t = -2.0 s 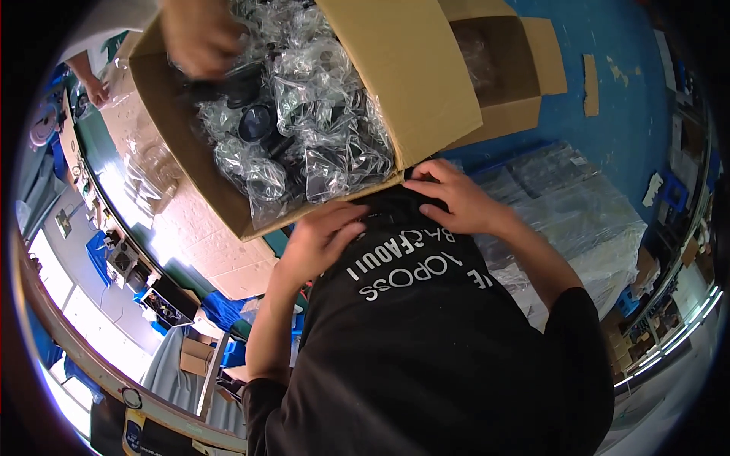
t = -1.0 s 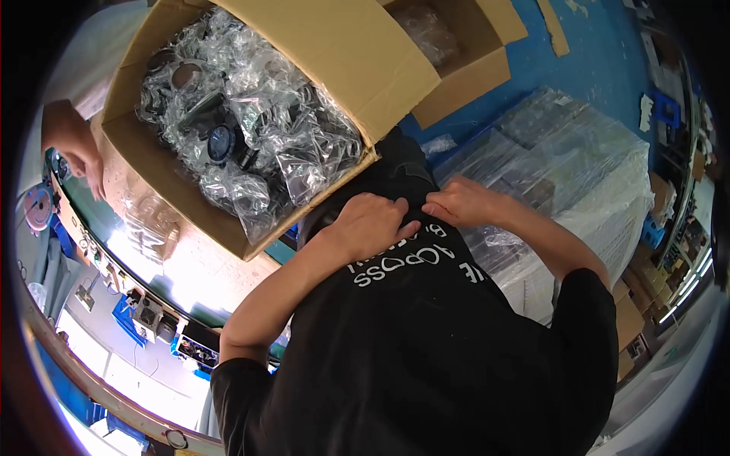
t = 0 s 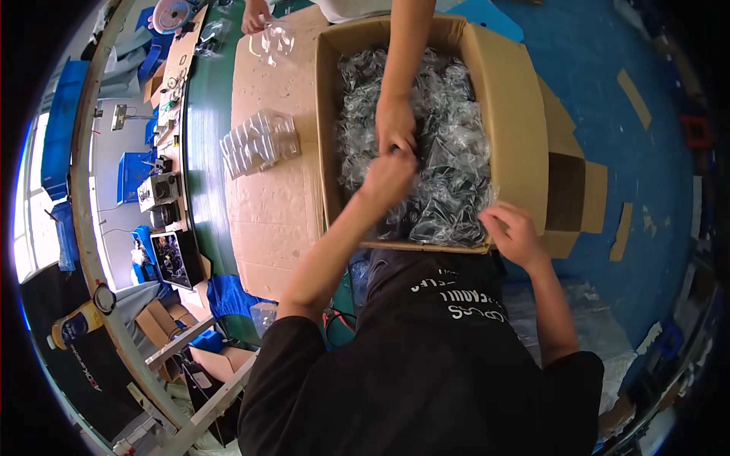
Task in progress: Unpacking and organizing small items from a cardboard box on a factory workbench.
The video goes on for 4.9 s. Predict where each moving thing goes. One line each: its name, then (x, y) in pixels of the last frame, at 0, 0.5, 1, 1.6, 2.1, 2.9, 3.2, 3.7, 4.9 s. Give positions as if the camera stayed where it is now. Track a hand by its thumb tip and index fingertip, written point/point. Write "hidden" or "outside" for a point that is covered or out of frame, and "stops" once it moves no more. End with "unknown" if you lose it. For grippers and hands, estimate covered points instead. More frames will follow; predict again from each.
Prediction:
bunch of clear plastic bags: hidden hidden (393, 114) (490, 155) (401, 160) (480, 182) (450, 159) (444, 187) (445, 147)
round black plastic part: hidden (400, 119) (384, 152) hidden hidden hidden hidden hidden hidden
round black plastic part: hidden hidden hidden hidden hidden hidden (363, 174) (388, 159) (422, 99)
left hand: (414, 176)/(404, 179) (393, 123)/(379, 126) (399, 67)/(398, 74) (394, 212)/(374, 215) (386, 123)/(385, 157) (367, 173)/(360, 163) (363, 152)/(365, 154) (332, 123)/(340, 127) (385, 141)/(382, 143)
right hand: (488, 225)/(487, 224) (433, 138)/(434, 128) (399, 82)/(391, 85) (466, 167)/(471, 169) (396, 171)/(394, 147) (444, 184)/(438, 178) (425, 169)/(417, 154) (435, 165)/(417, 167) (425, 159)/(417, 124)

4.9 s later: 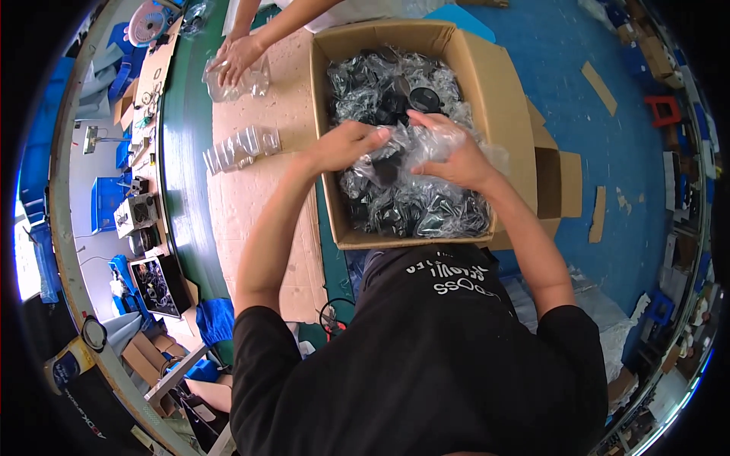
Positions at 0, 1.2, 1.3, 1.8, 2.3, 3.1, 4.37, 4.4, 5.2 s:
bunch of clear plastic bags: (447, 146) (480, 113) (502, 159) (455, 163) (450, 128) (466, 108) (496, 78) (498, 76) (452, 89)
round black plastic part: hidden hidden hidden (376, 159) (388, 128) hidden hidden hidden hidden
left hand: (386, 144)/(380, 147) (383, 184)/(366, 177) (390, 178)/(373, 170) (361, 147)/(365, 139) (379, 125)/(389, 133) (383, 183)/(381, 189) (387, 193)/(390, 198) (388, 194)/(388, 196) (428, 91)/(409, 60)
right hand: (428, 159)/(420, 125) (462, 122)/(462, 109) (461, 172)/(455, 158) (421, 178)/(410, 149) (414, 139)/(398, 118) (443, 125)/(428, 108) (478, 80)/(458, 60) (480, 73)/(461, 54) (434, 63)/(423, 58)

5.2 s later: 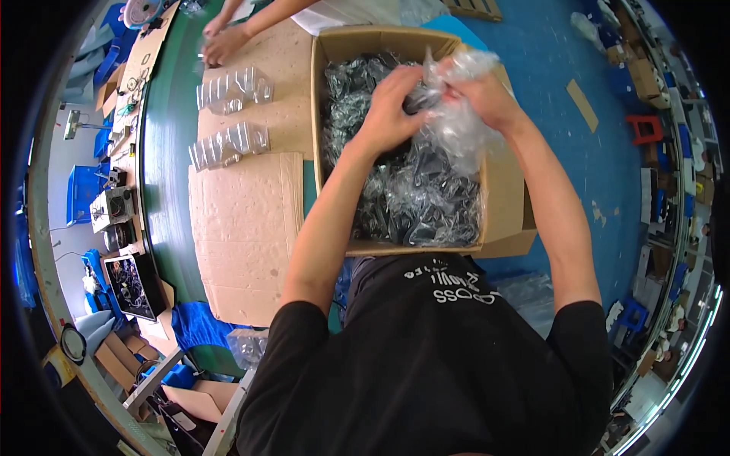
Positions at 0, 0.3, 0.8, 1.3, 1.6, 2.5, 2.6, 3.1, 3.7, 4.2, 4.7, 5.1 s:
bunch of clear plastic bags: (462, 105) (463, 85) (434, 91) (450, 73) (457, 103) (493, 159) (487, 158) (471, 156) (570, 146) (502, 218) (512, 183) hidden
round black plastic part: hidden (400, 126) (405, 132) (410, 111) (408, 121) hidden hidden hidden hidden hidden hidden hidden
round black plastic part: hidden hidden hidden hidden hidden (421, 139) (407, 126) (411, 130) hidden hidden hidden hidden
round black plastic part: hidden hidden hidden hidden hidden hidden hidden hidden (459, 165) (399, 172) (401, 195) (426, 176)
left hand: (436, 104)/(420, 70) (434, 89)/(413, 90) (413, 40)/(415, 44) (390, 109)/(383, 88) (385, 119)/(400, 105) (414, 159)/(410, 144) (397, 136)/(401, 127) (392, 132)/(409, 134) (459, 172)/(449, 164) (387, 170)/(393, 179) (378, 169)/(380, 161) (396, 160)/(403, 155)
right hand: (447, 78)/(437, 71) (456, 45)/(445, 49) (426, 77)/(414, 76) (463, 60)/(456, 57) (468, 81)/(468, 80) (483, 145)/(481, 136) (466, 149)/(464, 137) (447, 152)/(448, 135) (532, 122)/(538, 104) (534, 209)/(537, 216) (529, 187)/(540, 187) (444, 216)/(442, 192)

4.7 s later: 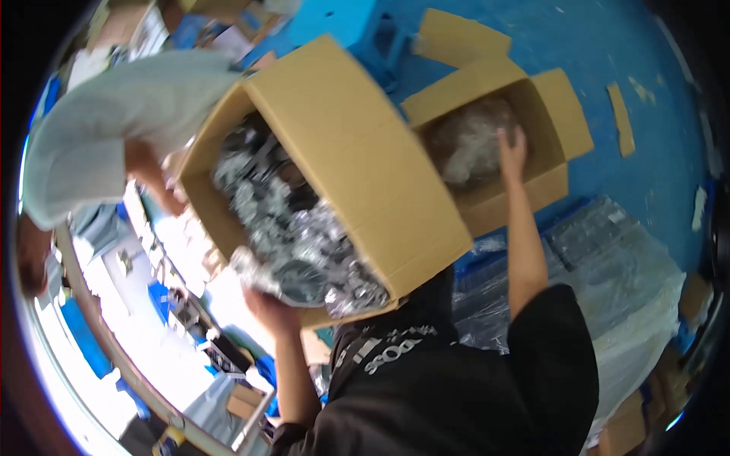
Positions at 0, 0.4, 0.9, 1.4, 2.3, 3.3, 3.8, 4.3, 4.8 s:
bunch of clear plastic bags: hidden (290, 255) (245, 249) (335, 229) (270, 245) (371, 183) (381, 245) (305, 227) (291, 219)
round black plastic part: (297, 283) (296, 264) (270, 247) (264, 253) hidden hidden hidden hidden hidden
round black plastic part: hidden hidden hidden hidden hidden hidden (322, 265) (287, 256) (275, 242)
left hand: (254, 286)/(259, 271) (278, 253)/(284, 240) (253, 241)/(259, 226) (360, 275)/(347, 257) (257, 233)/(267, 223) (332, 257)/(322, 257) (290, 245)/(304, 249) (268, 246)/(281, 237) (256, 223)/(222, 212)
right hand: (498, 139)/(519, 127) (313, 309)/(288, 299) (209, 219)/(206, 212) (322, 238)/(314, 235) (261, 273)/(245, 256) (332, 219)/(329, 209) (351, 268)/(322, 266) (280, 258)/(280, 252) (230, 217)/(249, 212)

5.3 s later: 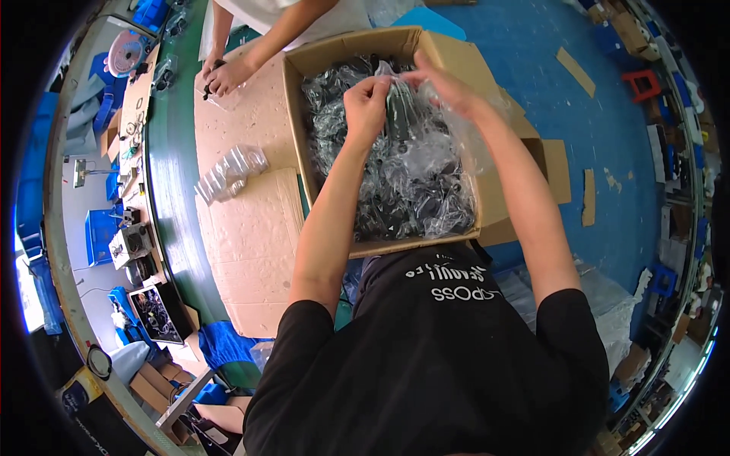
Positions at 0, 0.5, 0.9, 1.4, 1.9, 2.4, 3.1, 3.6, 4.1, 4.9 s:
bunch of clear plastic bags: (456, 123) (422, 137) (413, 119) (409, 105) (438, 90) (543, 138) (447, 170) (432, 153) (467, 66) (452, 173)
round black plastic part: (399, 116) (391, 111) (385, 113) (377, 115) hidden hidden hidden hidden hidden hidden
round black plastic part: hidden hidden hidden hidden hidden hidden (397, 138) (380, 135) (382, 104) hidden
left hand: (403, 80)/(404, 86) (379, 77)/(385, 73) (397, 108)/(397, 97) (399, 85)/(394, 77) (440, 103)/(435, 97) (461, 205)/(452, 184) (381, 113)/(386, 103) (360, 126)/(370, 125) (397, 125)/(370, 104) (337, 146)/(352, 152)
right hand: (416, 59)/(406, 74) (402, 75)/(392, 88) (398, 77)/(406, 86) (372, 43)/(368, 44) (432, 35)/(424, 24) (538, 118)/(527, 121) (433, 154)/(416, 154) (417, 154)/(406, 135) (441, 54)/(447, 39) (422, 162)/(420, 152)

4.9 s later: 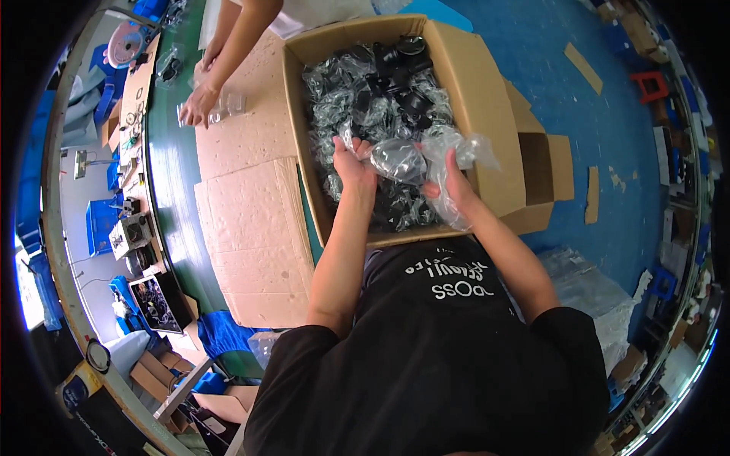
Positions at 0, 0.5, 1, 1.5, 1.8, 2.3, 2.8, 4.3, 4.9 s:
bunch of clear plastic bags: (454, 169) (454, 124) (476, 75) (459, 163) (432, 176) (416, 141) (520, 118) (460, 135) (411, 80)
round black plastic part: (396, 160) (389, 114) hidden hidden hidden hidden hidden hidden hidden
round black plastic part: hidden hidden hidden hidden hidden hidden hidden (356, 97) (362, 118)
left hand: (336, 139)/(351, 145) (342, 130)/(352, 131) (393, 153)/(377, 149) (397, 189)/(375, 199) (385, 163)/(381, 180) (365, 117)/(354, 133) (419, 169)/(400, 172) (343, 70)/(336, 79) (361, 64)/(368, 70)
right hand: (423, 157)/(422, 146) (425, 121)/(422, 98) (458, 71)/(459, 59) (440, 160)/(429, 142) (406, 164)/(398, 151) (385, 133)/(378, 115) (502, 93)/(500, 75) (426, 105)/(421, 95) (380, 74)/(369, 73)

